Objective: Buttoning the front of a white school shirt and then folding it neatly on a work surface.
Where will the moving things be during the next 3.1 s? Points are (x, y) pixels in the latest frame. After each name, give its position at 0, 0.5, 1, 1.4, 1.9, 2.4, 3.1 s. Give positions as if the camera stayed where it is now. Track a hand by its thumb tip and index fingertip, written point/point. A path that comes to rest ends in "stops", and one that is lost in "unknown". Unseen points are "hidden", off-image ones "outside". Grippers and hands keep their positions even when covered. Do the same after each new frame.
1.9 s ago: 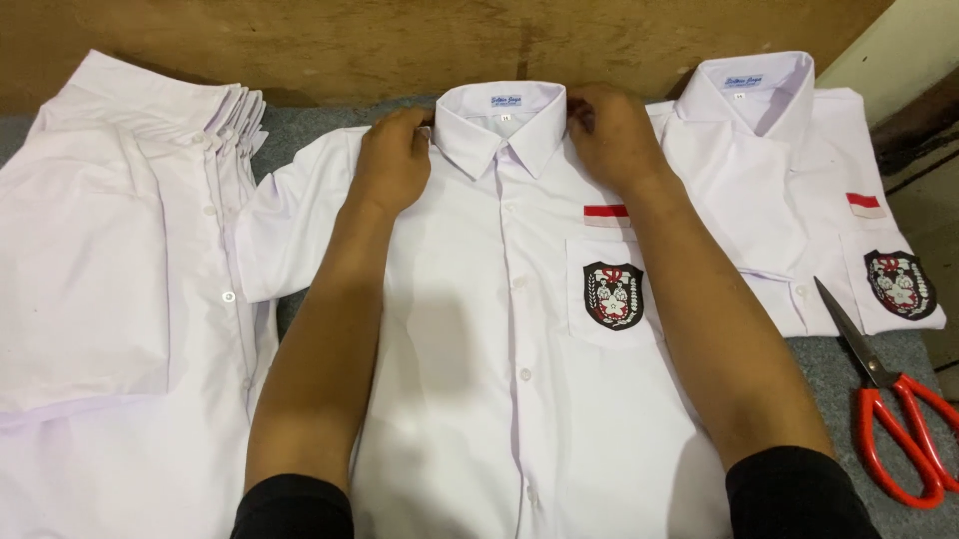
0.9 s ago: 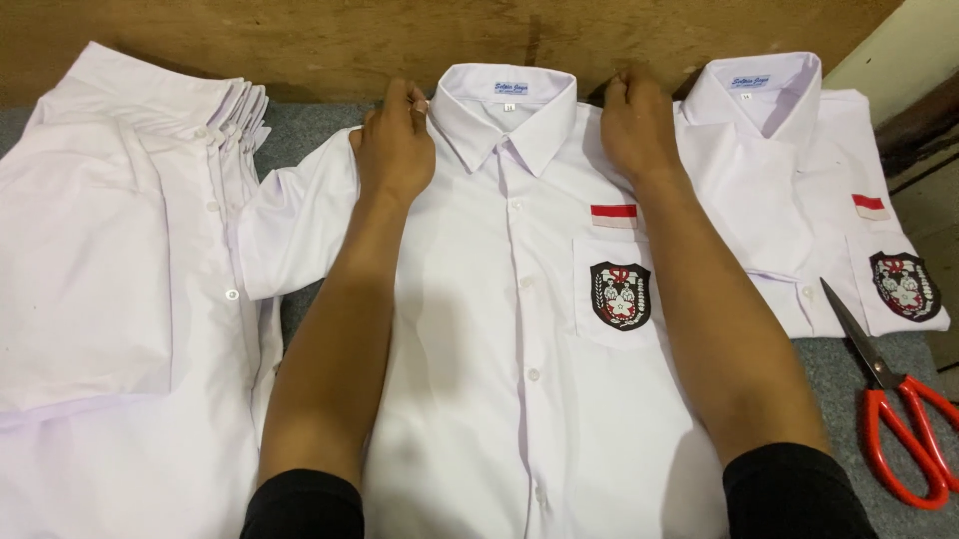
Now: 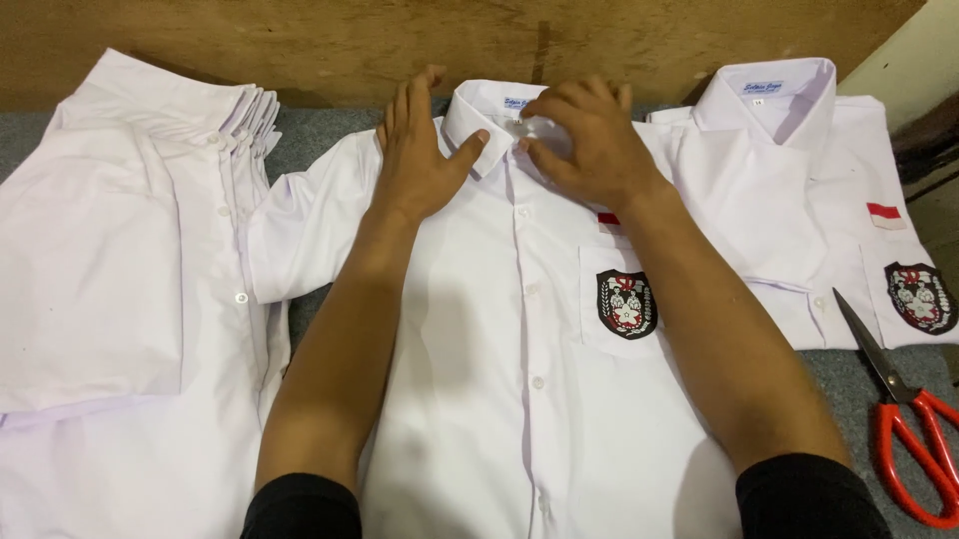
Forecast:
left hand: (479, 135)/(443, 73) (491, 154)/(462, 86) (470, 134)/(469, 103) (453, 120)/(458, 119) (448, 123)/(464, 98) (446, 113)/(461, 98) (425, 106)/(434, 111)
right hand: (526, 143)/(528, 118) (520, 148)/(529, 131) (583, 95)/(577, 106) (572, 86)/(589, 126) (586, 76)/(590, 129) (584, 77)/(596, 122) (602, 94)/(580, 94)

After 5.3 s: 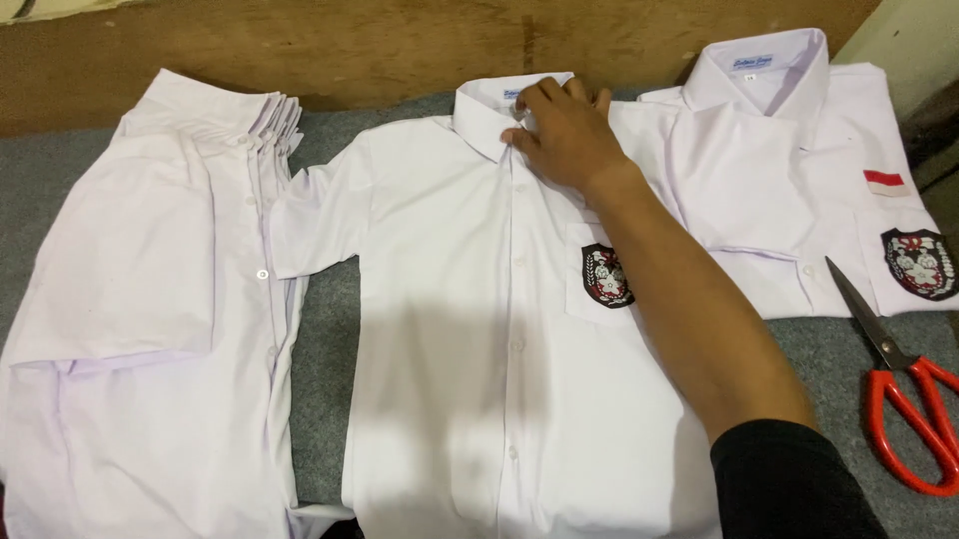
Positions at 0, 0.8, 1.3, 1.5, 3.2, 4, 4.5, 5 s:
white school shirt: (517, 314) (530, 311) (536, 305) (540, 305) (470, 390) (459, 347) (565, 244) (547, 270)
left hand: outside/(417, 536) (560, 101)/(539, 95) (556, 104)/(542, 112) (559, 103)/(545, 115) (331, 310)/(305, 270) (84, 82)/(68, 38) (192, 76)/(188, 18) (217, 313)/(209, 272)
right hand: (506, 132)/(523, 116) (804, 112)/(815, 135) (848, 113)/(873, 149) (845, 118)/(879, 139) (611, 510)/(653, 426) (716, 478)/(736, 504) outside outside

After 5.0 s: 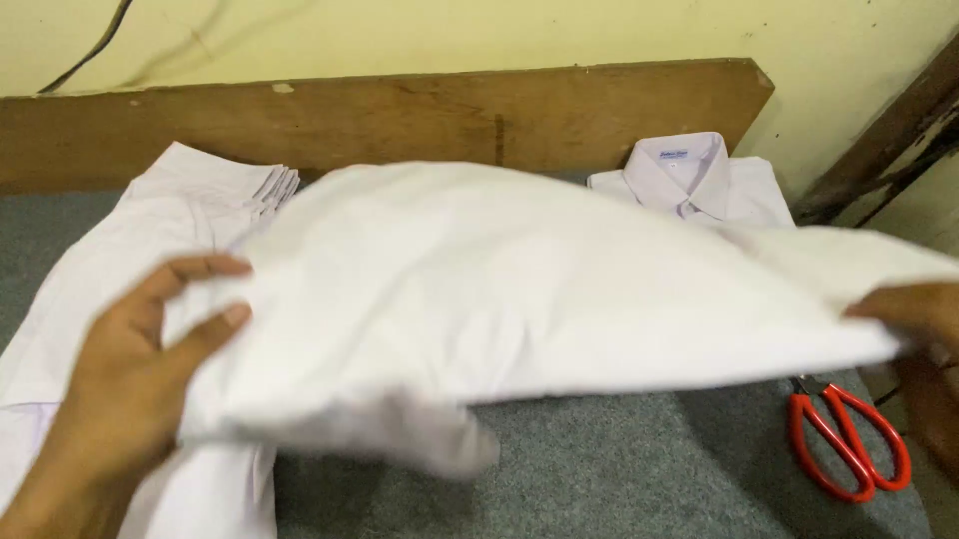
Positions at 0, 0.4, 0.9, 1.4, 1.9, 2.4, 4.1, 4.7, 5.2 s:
white school shirt: (524, 292) (516, 388) (516, 388) (524, 380) (520, 369) (551, 359) (529, 363) stops
red-handled scissors: (839, 422) (839, 422) (839, 422) (839, 422) (839, 422) (839, 422) outside (874, 473) (873, 477)
left hand: (244, 313)/(239, 278) (266, 519)/(277, 483) (166, 387)/(175, 339) (338, 215)/(328, 220) (311, 202)/(300, 225) (336, 187)/(327, 195) outside/(579, 496) (482, 520)/(499, 438) outside/(534, 490)
right hand: (868, 324)/(857, 309) (757, 527)/(745, 475) (755, 276)/(768, 251) (624, 237)/(616, 247) (615, 232)/(624, 242) (732, 194)/(744, 187) (941, 538)/outside (871, 515)/(882, 448) (871, 526)/(882, 446)

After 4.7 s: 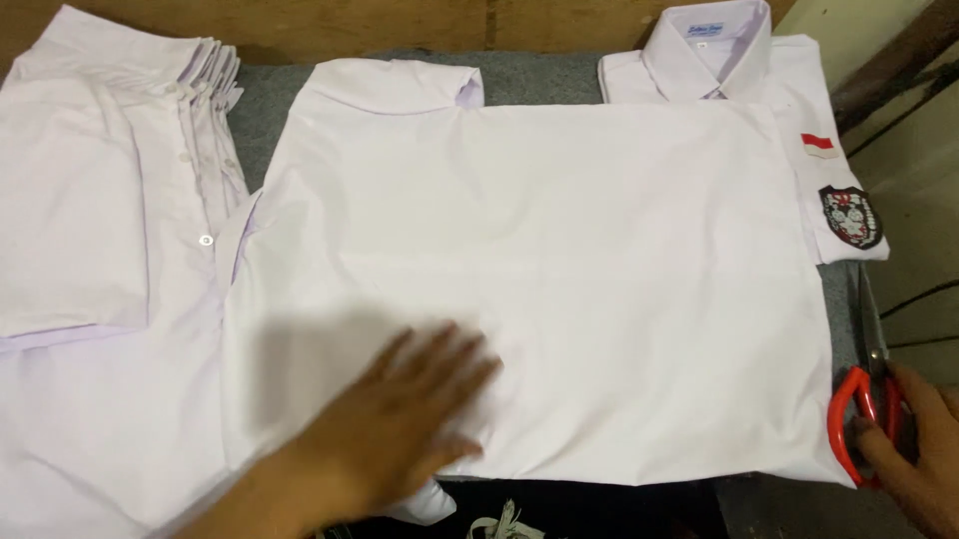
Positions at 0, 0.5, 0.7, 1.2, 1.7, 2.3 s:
red-handled scissors: (874, 389) (867, 393) (883, 396) (868, 154) (553, 1) (565, 13)
left hand: (475, 447)/(494, 365) (494, 507)/(534, 422) (467, 419)/(459, 329) (481, 504)/(502, 406) (475, 446)/(502, 409) (444, 438)/(452, 320)
right hand: (862, 428)/(884, 364) (857, 437)/(883, 362) (868, 449)/(896, 371) (834, 173)/(916, 81) (539, 36)/outside (576, 79)/outside

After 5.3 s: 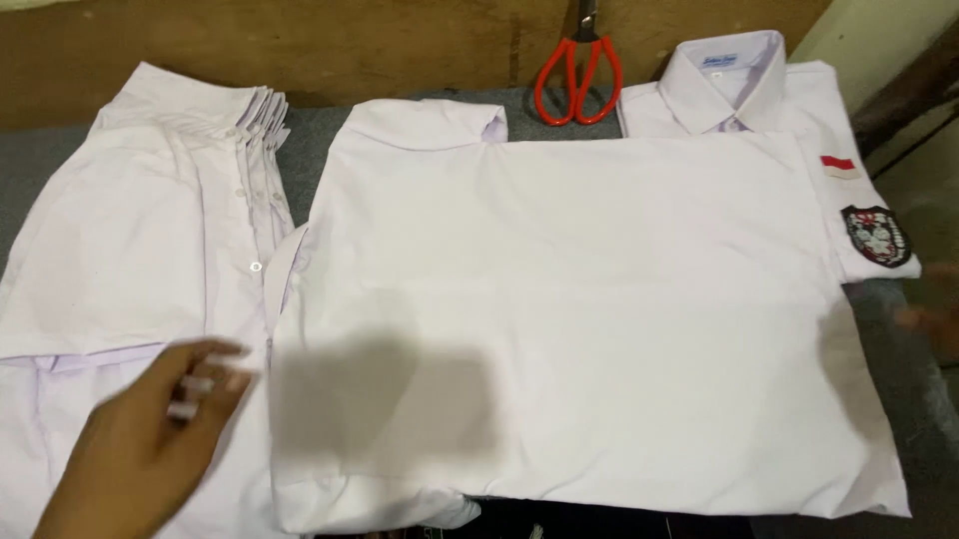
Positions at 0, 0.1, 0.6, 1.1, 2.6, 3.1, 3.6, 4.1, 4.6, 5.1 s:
white school shirt: (569, 314) (569, 314) (568, 310) (575, 312) (569, 325) (573, 344) (572, 347) (572, 348) (579, 345) (570, 352)
left hand: (243, 379)/(240, 354) (288, 266)/(288, 249) (385, 95)/(374, 100) (357, 68)/(344, 100) (421, 257)/(432, 241) (327, 260)/(341, 261) (345, 117)/(313, 120) (379, 132)/(340, 112) (374, 154)/(346, 120) (386, 182)/(392, 117)

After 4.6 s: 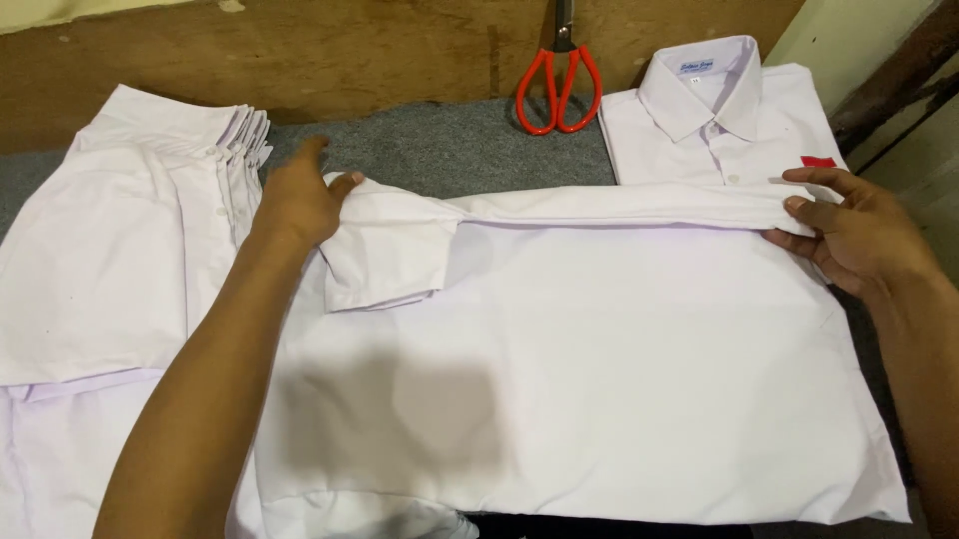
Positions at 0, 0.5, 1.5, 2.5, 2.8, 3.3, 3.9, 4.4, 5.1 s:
white school shirt: (569, 356) (560, 363) (554, 358) (551, 352) (553, 347) (562, 349) (558, 343) stops
left hand: (354, 173)/(326, 141) (367, 201)/(370, 136) (398, 227)/(345, 194) (333, 249)/(360, 230) (322, 251)/(353, 232) (319, 206)/(319, 200) (321, 260)/(349, 200) (359, 275)/(374, 251) (311, 198)/(314, 181)
right hand: (787, 205)/(789, 179) (761, 201)/(781, 159) (716, 229)/(742, 189) (495, 260)/(455, 216) (463, 272)/(433, 252) (471, 245)/(463, 230) (473, 231)/(464, 215) (467, 231)/(455, 205) (448, 303)/(415, 263)

